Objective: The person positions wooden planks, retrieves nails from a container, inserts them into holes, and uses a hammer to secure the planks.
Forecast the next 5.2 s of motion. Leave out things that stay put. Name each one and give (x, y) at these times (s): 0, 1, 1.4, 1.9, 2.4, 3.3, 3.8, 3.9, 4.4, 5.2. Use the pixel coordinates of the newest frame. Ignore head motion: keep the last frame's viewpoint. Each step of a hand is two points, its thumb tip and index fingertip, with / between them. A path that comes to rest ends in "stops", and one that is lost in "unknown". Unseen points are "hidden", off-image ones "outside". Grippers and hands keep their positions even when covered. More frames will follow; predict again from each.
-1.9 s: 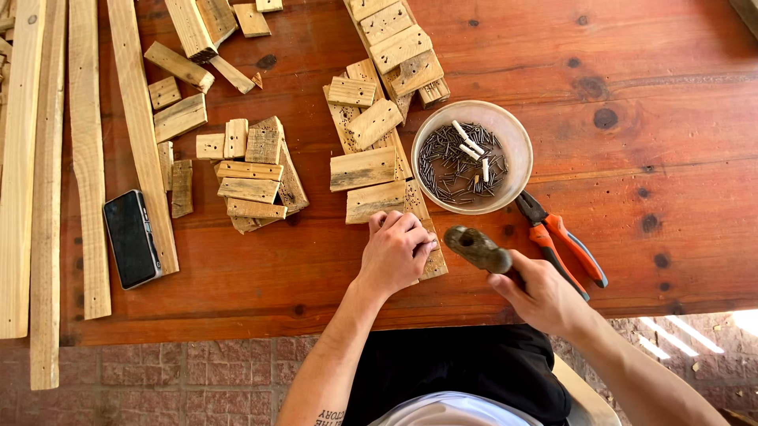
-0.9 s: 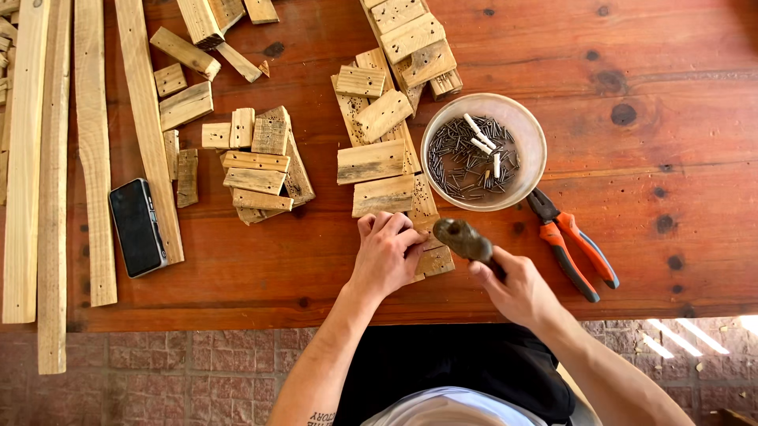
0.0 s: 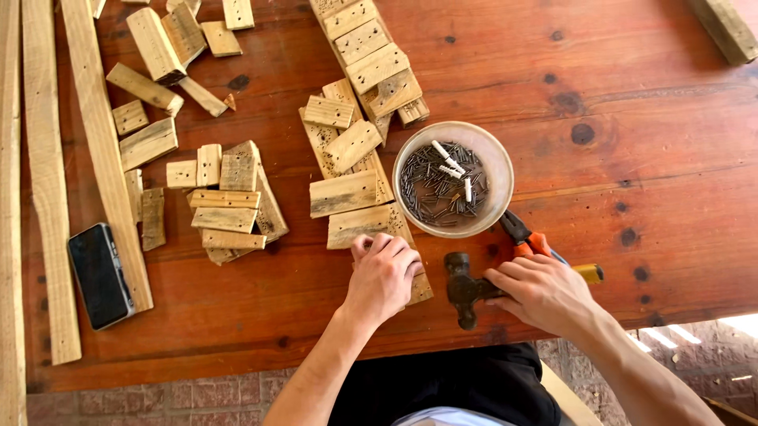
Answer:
ball-peen hammer with yellow handle: (486, 288) (492, 279) (492, 279) (492, 279) (492, 279) (436, 288) (419, 275) (420, 277) (399, 282) (404, 287)
left hand: (419, 265)/(416, 267) (384, 271)/(388, 263) (382, 271)/(387, 264) (353, 284)/(359, 275) (358, 286)/(356, 275) (367, 284)/(368, 274) (365, 286)/(357, 267) (363, 287)/(348, 262) (369, 289)/(353, 262) (365, 288)/(356, 263)
right hand: (490, 299)/(490, 276) (443, 217)/(447, 213) (443, 200)/(441, 196) (373, 276)/(374, 273) (370, 283)/(363, 274) (450, 308)/(457, 299) (436, 298)/(449, 303) (436, 300)/(448, 309) (416, 300)/(430, 309) (416, 304)/(428, 304)

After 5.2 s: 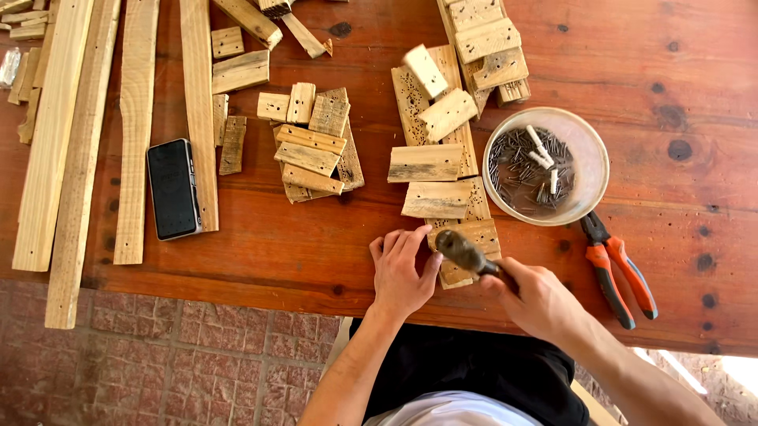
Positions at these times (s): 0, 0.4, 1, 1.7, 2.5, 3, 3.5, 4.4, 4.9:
ball-peen hammer with yellow handle: (476, 260) (478, 254) (547, 274) (553, 280) stops
short gray-stained wooden slat: (436, 200) (436, 200) (436, 200) (453, 205) (454, 209) (450, 210) (452, 208) stops
left hand: (440, 252)/(430, 228) (441, 252)/(432, 227) (444, 235)/(434, 234) (439, 208)/(425, 201) (440, 216)/(424, 202) stops
right hand: (485, 279)/(492, 283) (488, 277)/(496, 284) (559, 291)/(551, 280) (554, 294)/(574, 277) (581, 206)/(581, 202) (547, 205)/(549, 191) (537, 215)/(538, 197) (511, 204)/(519, 201) (510, 202)/(522, 197)

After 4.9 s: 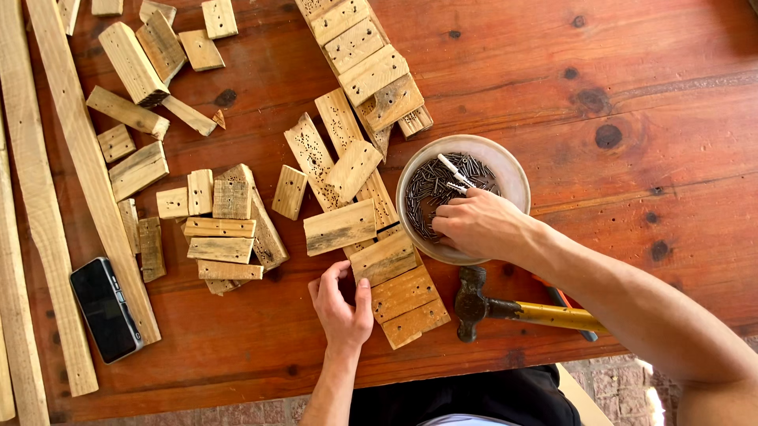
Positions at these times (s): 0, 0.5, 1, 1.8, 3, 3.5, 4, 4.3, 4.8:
ball-peen hammer with yellow handle: (507, 310) (507, 310) (507, 310) (507, 310) (493, 301) (495, 290) (457, 254) (459, 253) (449, 255)
left hand: (363, 282)/(349, 265) (365, 285)/(348, 267) (364, 285)/(347, 267) (359, 285)/(351, 264) (395, 258)/(398, 250) (398, 258)/(397, 255) (395, 261)/(394, 264) (394, 259)/(394, 249) (383, 265)/(381, 264)
right hand: (438, 241)/(449, 233) (449, 232)/(453, 223) (459, 221)/(463, 221) (400, 254)/(402, 254) (490, 323)/(493, 288) (493, 322)/(515, 337) (458, 284)/(467, 306) (459, 282)/(461, 305) (447, 288)/(456, 302)

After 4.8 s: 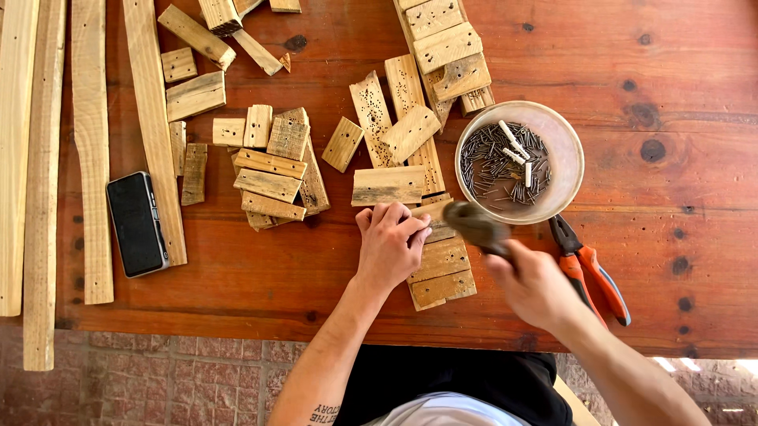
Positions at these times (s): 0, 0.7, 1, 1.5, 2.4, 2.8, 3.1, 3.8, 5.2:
ball-peen hammer with yellow handle: (488, 234) (519, 285) (512, 286) (518, 285) (518, 285) (518, 285) (518, 285) (519, 277) (453, 225)
left hand: (427, 230)/(425, 229) (445, 222)/(444, 221) (415, 231)/(414, 223) (412, 236)/(403, 223) (400, 237)/(395, 226) (395, 240)/(391, 226) (397, 240)/(392, 227) (400, 233)/(403, 221) (405, 233)/(400, 231)
right hand: (492, 257)/(496, 274) (527, 299)/(537, 273) (522, 294)/(531, 272) (499, 197)/(504, 196) (447, 209)/(436, 212) (410, 226)/(410, 224) (405, 229)/(407, 228) (495, 286)/(489, 260) (458, 250)/(460, 243)

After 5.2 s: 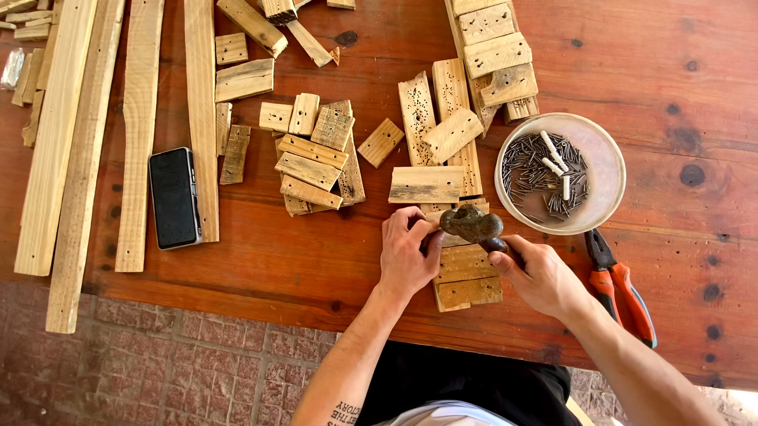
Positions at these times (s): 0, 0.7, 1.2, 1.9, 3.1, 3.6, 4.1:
ball-peen hammer with yellow handle: (483, 232) (488, 229) (477, 233) (504, 232) (561, 284) (596, 277) (596, 277)
small pale wooden slat with rounded corner: (452, 135) (452, 135) (452, 135) (452, 135) (452, 135) (452, 135) (462, 147)
left hand: (441, 233)/(436, 230) (440, 232)/(436, 226) (433, 250)/(434, 213) (435, 246)/(431, 211) (439, 229)/(438, 222) (424, 223)/(399, 200) (430, 229)/(397, 195)
right hand: (493, 255)/(493, 249) (498, 252)/(496, 248) (493, 257)/(490, 257) (508, 263)/(509, 267) (568, 295)/(576, 273) (498, 236)/(499, 205) (469, 212)/(490, 182)

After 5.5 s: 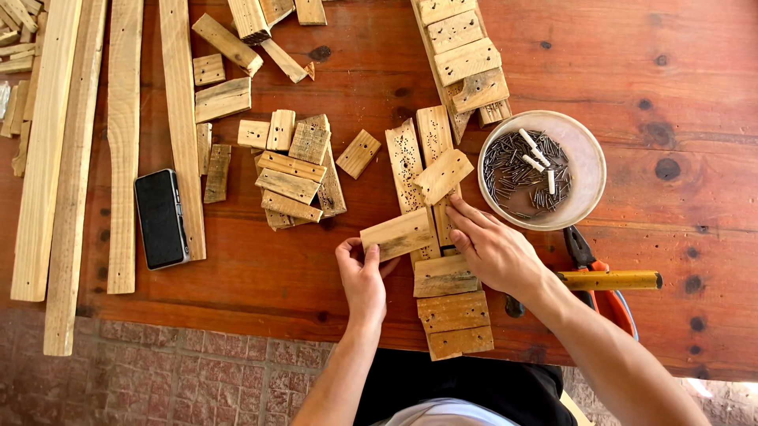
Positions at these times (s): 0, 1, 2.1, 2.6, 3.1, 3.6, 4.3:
longer wooden slat with dark streak: (397, 234) (435, 234) (441, 233) (438, 235) (441, 234) (447, 231) (451, 237)
left hand: (373, 246)/(361, 240) (407, 247)/(399, 239) (412, 250)/(398, 234) (405, 255)/(394, 237) (409, 253)/(397, 235) (447, 238)/(447, 231) (455, 239)/(455, 231)
right hand: (453, 231)/(444, 208) (470, 251)/(464, 218) (519, 219)/(512, 207) (504, 210)/(496, 203) (502, 209)/(498, 211) (465, 229)/(477, 236) (464, 233)/(467, 236)

